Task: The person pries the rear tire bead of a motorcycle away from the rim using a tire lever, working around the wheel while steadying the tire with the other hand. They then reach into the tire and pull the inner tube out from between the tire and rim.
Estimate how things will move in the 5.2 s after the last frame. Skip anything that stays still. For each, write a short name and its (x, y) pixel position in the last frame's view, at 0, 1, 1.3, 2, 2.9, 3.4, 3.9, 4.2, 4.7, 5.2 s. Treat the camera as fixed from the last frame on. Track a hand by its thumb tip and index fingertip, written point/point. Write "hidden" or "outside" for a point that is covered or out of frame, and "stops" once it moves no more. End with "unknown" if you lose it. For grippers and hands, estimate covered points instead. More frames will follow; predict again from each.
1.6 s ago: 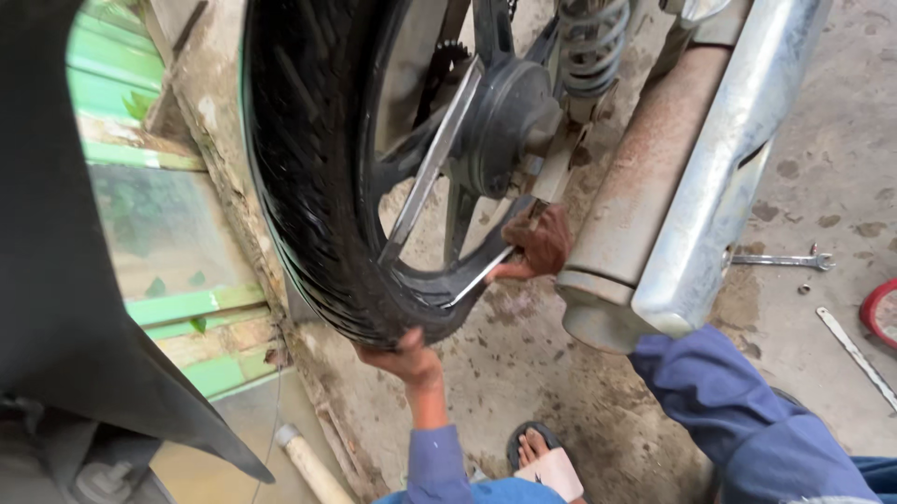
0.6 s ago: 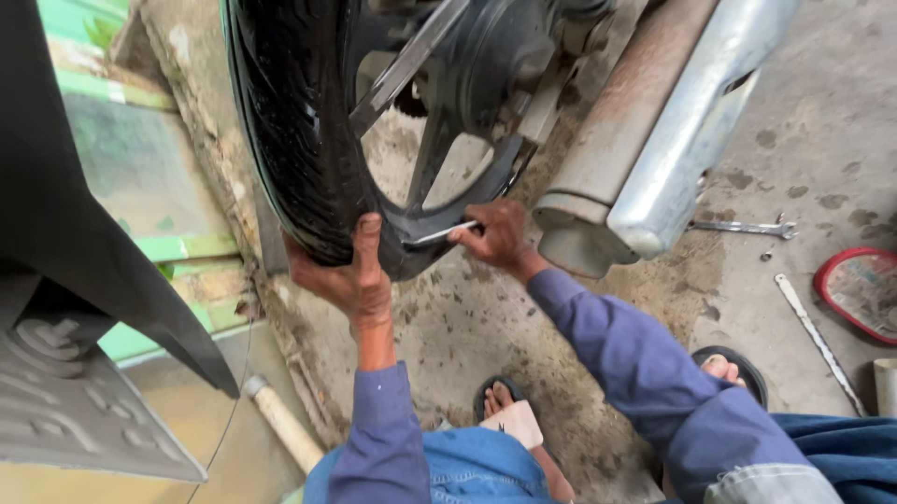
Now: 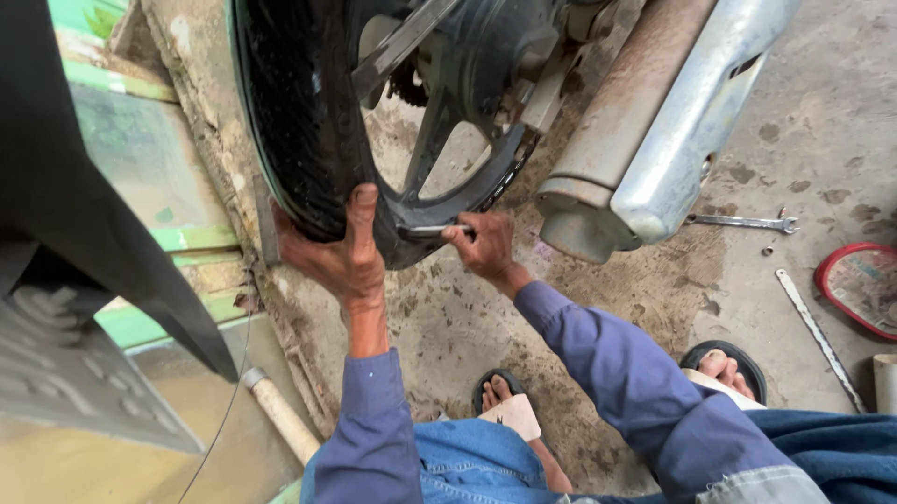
slim steel tire lever: (443, 231) (477, 267) (455, 284) (439, 288) (442, 295) (423, 290) (421, 288) (423, 285) (433, 280) (451, 271)
left hand: (368, 189)/(298, 164) (366, 206)/(291, 176) (421, 257)/(324, 221) (422, 243)/(404, 233) (424, 241)/(413, 237) (422, 242)/(408, 239) (418, 244)/(405, 239) (417, 244)/(400, 238) stops
right hand: (441, 230)/(468, 239) (481, 286)/(478, 294) (466, 307)/(466, 282) (440, 310)/(436, 297) (447, 312)/(446, 295) (420, 308)/(418, 294) (420, 302)/(413, 303) (421, 296)/(416, 288) (433, 298)/(431, 305) (454, 283)/(447, 283)

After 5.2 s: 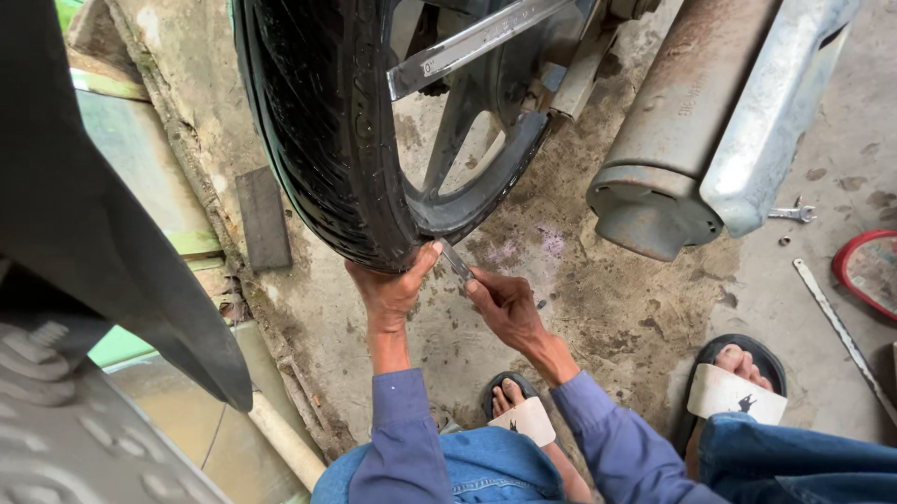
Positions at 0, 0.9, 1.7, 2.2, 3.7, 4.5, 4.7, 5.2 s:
slim steel tire lever: (464, 273) (466, 279) (452, 273) (469, 263) (435, 275) (476, 267) (466, 259) (460, 255)
motorcycle wheel with black tire: (395, 92) (391, 90) (405, 81) (402, 87) (422, 80) (419, 81) (410, 76) (409, 63)
left hand: (438, 244)/(416, 233) (440, 242)/(401, 218) (437, 245)/(418, 234) (435, 242)/(419, 239) (425, 240)/(404, 226) (429, 238)/(399, 216) (422, 232)/(375, 200) (425, 235)/(415, 229)
right hand: (468, 285)/(460, 286) (468, 288)/(467, 291) (454, 285)/(448, 294) (482, 273)/(481, 275) (438, 284)/(432, 273) (481, 279)/(471, 279) (475, 275)/(470, 274) (461, 269)/(459, 282)

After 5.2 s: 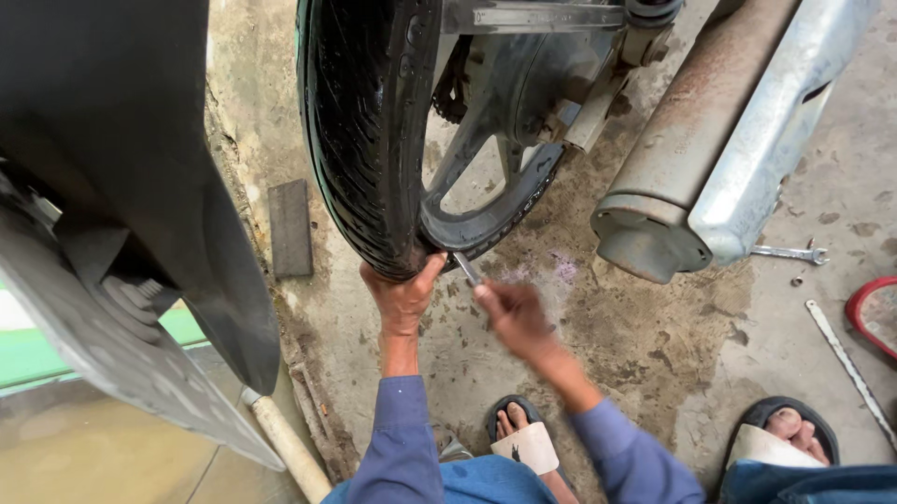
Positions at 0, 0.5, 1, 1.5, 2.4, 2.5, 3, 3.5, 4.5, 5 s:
slim steel tire lever: (472, 277) (502, 266) (531, 265) (542, 285) (579, 286) (582, 287) (600, 288) (545, 255) (471, 289) (478, 285)
motorcycle wheel with black tire: (435, 95) (438, 84) (445, 83) (443, 79) (432, 87) (444, 61) (434, 107) (442, 96) (450, 91) (479, 80)
left hand: (440, 255)/(431, 249) (464, 257)/(434, 230) (440, 244)/(350, 201) (430, 215)/(349, 188) (432, 212)/(342, 187) (431, 203)/(333, 180) (436, 210)/(347, 187) (422, 260)/(334, 205) (444, 253)/(419, 231) (451, 254)/(426, 233)
right hand: (473, 290)/(471, 303) (504, 276)/(510, 277) (531, 276)/(542, 289) (641, 263)/(597, 260) (667, 147)/(629, 114) (637, 155)/(597, 130) (603, 251)/(622, 245) (551, 273)/(545, 267) (480, 315)/(480, 295) (474, 302)/(473, 300)

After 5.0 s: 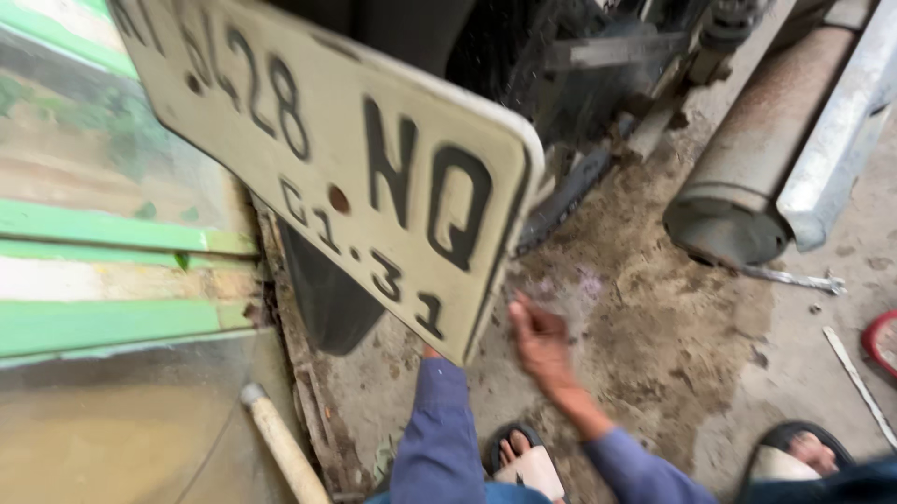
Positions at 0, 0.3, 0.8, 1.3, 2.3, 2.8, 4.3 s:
slim steel tire lever: (513, 287) (534, 278) (505, 280) (528, 274) (505, 280) stops
motorcycle wheel with black tire: (540, 91) (550, 87) (537, 98) (529, 93) (515, 87) (522, 89) (532, 85)
right hand: (509, 303)/(506, 302) (551, 292)/(550, 311) (506, 303)/(503, 288) (539, 289)/(529, 283) (506, 300)/(505, 290) (520, 287)/(519, 302) (506, 293)/(494, 297)

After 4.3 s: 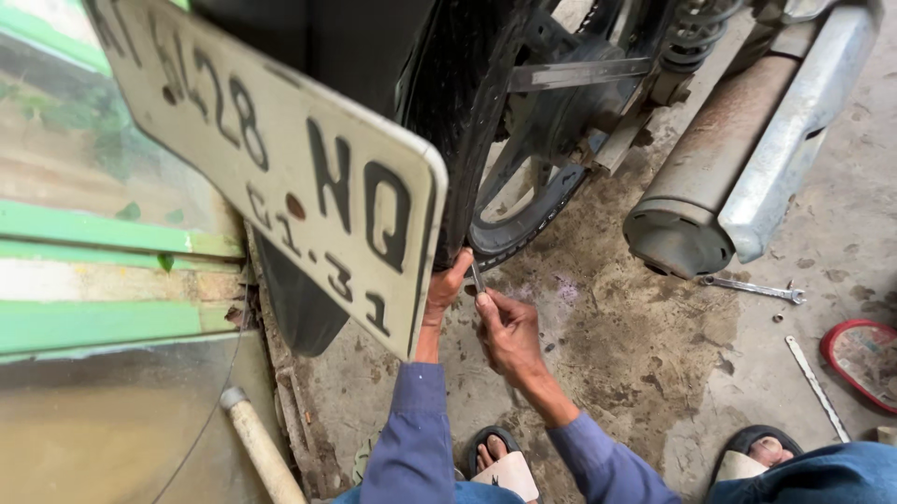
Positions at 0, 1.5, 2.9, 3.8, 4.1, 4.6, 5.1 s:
slim steel tire lever: (479, 286) (517, 321) (548, 285) (559, 261) (538, 241) (504, 228) (515, 235)
motorcycle wheel with black tire: (505, 101) (492, 118) (484, 111) (476, 107) (476, 106) (470, 104) (474, 114)
left hand: (469, 252)/(457, 237) (486, 259)/(465, 242) (483, 275)/(462, 257) (483, 275)/(449, 243) (485, 278)/(451, 246) stops
right hand: (480, 300)/(469, 304) (547, 347)/(517, 353) (719, 284)/(657, 308) (686, 205)/(648, 193) (636, 178)/(604, 180) (573, 160)/(561, 167) (542, 214)/(542, 205)

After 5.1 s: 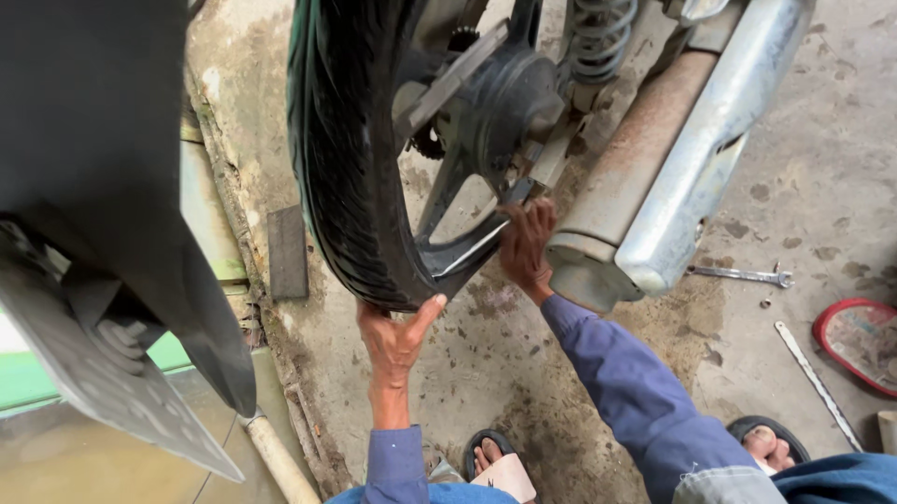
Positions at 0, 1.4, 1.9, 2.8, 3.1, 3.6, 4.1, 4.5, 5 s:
slim steel tire lever: (479, 245) (457, 330) (445, 330) (472, 313) (460, 321) (442, 324) (462, 333) (438, 343) (472, 323)
left hand: (442, 300)/(410, 274) (429, 282)/(396, 262) (429, 285)/(412, 276) (434, 284)/(420, 284) (435, 285)/(399, 257) (424, 280)/(398, 265) (431, 281)/(405, 267) (429, 276)/(403, 268) (436, 280)/(407, 267)
right hand: (503, 221)/(505, 210) (475, 361)/(471, 338) (448, 354)/(454, 330) (490, 340)/(489, 323) (475, 347)/(477, 326) (445, 354)/(447, 338) (472, 369)/(471, 333) (447, 373)/(447, 350) (488, 352)/(477, 332)

